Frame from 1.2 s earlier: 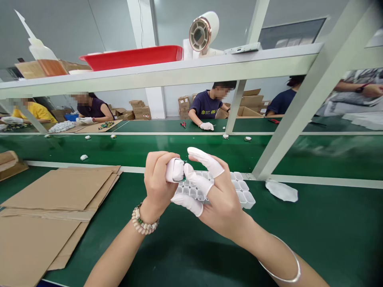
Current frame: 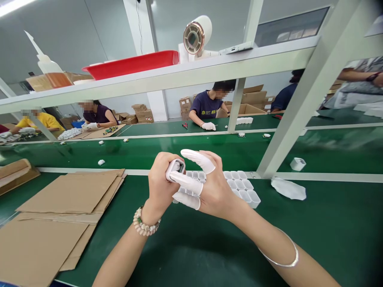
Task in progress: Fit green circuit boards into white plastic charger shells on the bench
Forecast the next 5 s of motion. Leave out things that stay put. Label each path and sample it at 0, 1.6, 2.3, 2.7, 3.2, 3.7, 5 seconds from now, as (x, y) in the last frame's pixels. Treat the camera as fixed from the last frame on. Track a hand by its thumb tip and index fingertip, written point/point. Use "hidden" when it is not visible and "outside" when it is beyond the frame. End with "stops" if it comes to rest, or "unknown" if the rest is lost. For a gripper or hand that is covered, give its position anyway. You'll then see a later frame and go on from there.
white plastic charger shell: (174, 171) (190, 164) stops
left hand: (180, 167)/(183, 166) (159, 172)/(154, 170) (158, 179)/(156, 178) (158, 180)/(156, 178) (158, 178)/(158, 177) (157, 180)/(157, 179) (158, 182)/(156, 182)
right hand: (175, 192)/(166, 173) (299, 187)/(300, 183) (297, 185)/(289, 181) (294, 185)/(295, 179) (293, 188)/(298, 185) (306, 185)/(304, 186) (295, 199)/(299, 201)

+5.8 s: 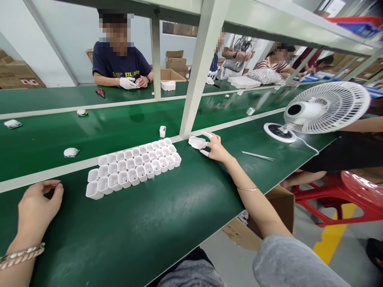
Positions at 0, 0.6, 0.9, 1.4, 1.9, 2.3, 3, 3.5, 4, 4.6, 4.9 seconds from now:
white plastic charger shell: (93, 191) (93, 191) (93, 191) (93, 191) (93, 191) (93, 191) (93, 191) (92, 193) (64, 183) (81, 194) (86, 195)
green circuit board with white top: (71, 152) (71, 152) (71, 152) (71, 152) (71, 152) (71, 152) (71, 152) (71, 152) (125, 141) hidden (63, 204)
left hand: (62, 185)/(60, 187) (62, 185)/(60, 186) (63, 185)/(60, 186) (62, 186)/(60, 186) (61, 185)/(60, 186) (62, 185)/(60, 186) (63, 186)/(62, 183) (88, 203)/(93, 195) (67, 192)/(66, 190) (92, 195)/(76, 184) (97, 197)/(84, 185)
right hand: (202, 151)/(202, 150) (200, 150)/(201, 150) (200, 150)/(201, 150) (200, 150)/(200, 149) (201, 149)/(202, 150) (201, 149)/(201, 150) (200, 148)/(197, 142) (154, 135)/(151, 131) (151, 140)/(146, 136) (128, 159)/(120, 152) (111, 188)/(94, 184)

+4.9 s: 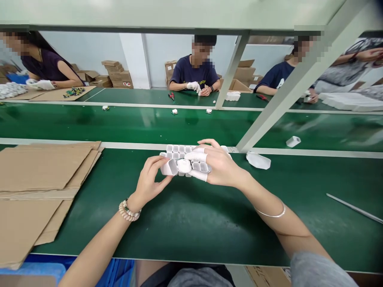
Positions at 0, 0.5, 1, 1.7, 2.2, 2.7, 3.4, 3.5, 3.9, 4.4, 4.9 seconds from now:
white plastic charger shell: (169, 167) (169, 169) (169, 171) (166, 171) (175, 169) (221, 137) (242, 139) stops
green circuit board with white top: (184, 166) (178, 166) (175, 167) (171, 167) (182, 163) hidden hidden hidden hidden hidden hidden
left hand: (170, 173)/(170, 160) (173, 176)/(173, 161) (174, 176)/(172, 162) (173, 176)/(169, 161) (177, 176)/(172, 155) (166, 165)/(159, 148) (162, 162)/(158, 152) stops
right hand: (188, 170)/(179, 162) (188, 169)/(178, 159) (185, 170)/(177, 158) (181, 180)/(170, 169) (175, 170)/(175, 168) (224, 139)/(220, 140) (261, 154)/(264, 144) (259, 159)/(265, 146) (267, 151)/(267, 148) (263, 157)/(261, 152) (263, 153)/(262, 151)

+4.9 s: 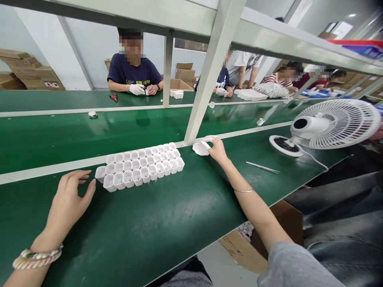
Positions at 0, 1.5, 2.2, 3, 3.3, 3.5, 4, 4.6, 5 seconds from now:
right hand: (203, 142)/(202, 141) (209, 152)/(204, 147) (209, 151)/(206, 149) (206, 151)/(204, 148) (208, 152)/(206, 151) (208, 152)/(206, 151) (206, 151)/(206, 149) (210, 153)/(208, 152) (209, 153)/(208, 152)

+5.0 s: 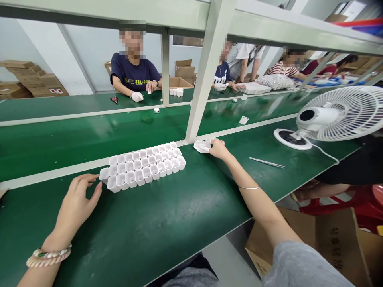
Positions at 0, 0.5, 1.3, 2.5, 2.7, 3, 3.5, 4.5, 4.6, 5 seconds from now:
right hand: (211, 150)/(210, 150) (203, 145)/(202, 137) (206, 156)/(207, 153) (206, 154)/(208, 153) (207, 153)/(206, 149) (207, 152)/(206, 150) (207, 153)/(206, 150) (211, 153)/(207, 152) (211, 151)/(206, 151) (209, 152)/(207, 150)

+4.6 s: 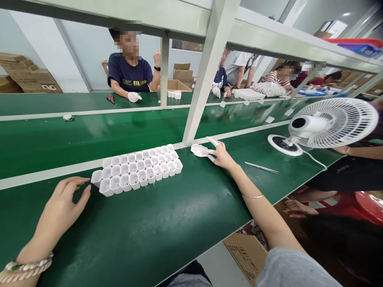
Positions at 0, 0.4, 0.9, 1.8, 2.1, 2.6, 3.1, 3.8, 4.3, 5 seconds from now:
right hand: (208, 155)/(203, 154) (205, 156)/(204, 154) (203, 156)/(202, 155) (197, 161)/(195, 153) (196, 161)/(201, 158) (196, 161)/(200, 157) (198, 160)/(201, 157) (199, 160)/(200, 155) (199, 159)/(198, 153) (201, 159)/(200, 156)

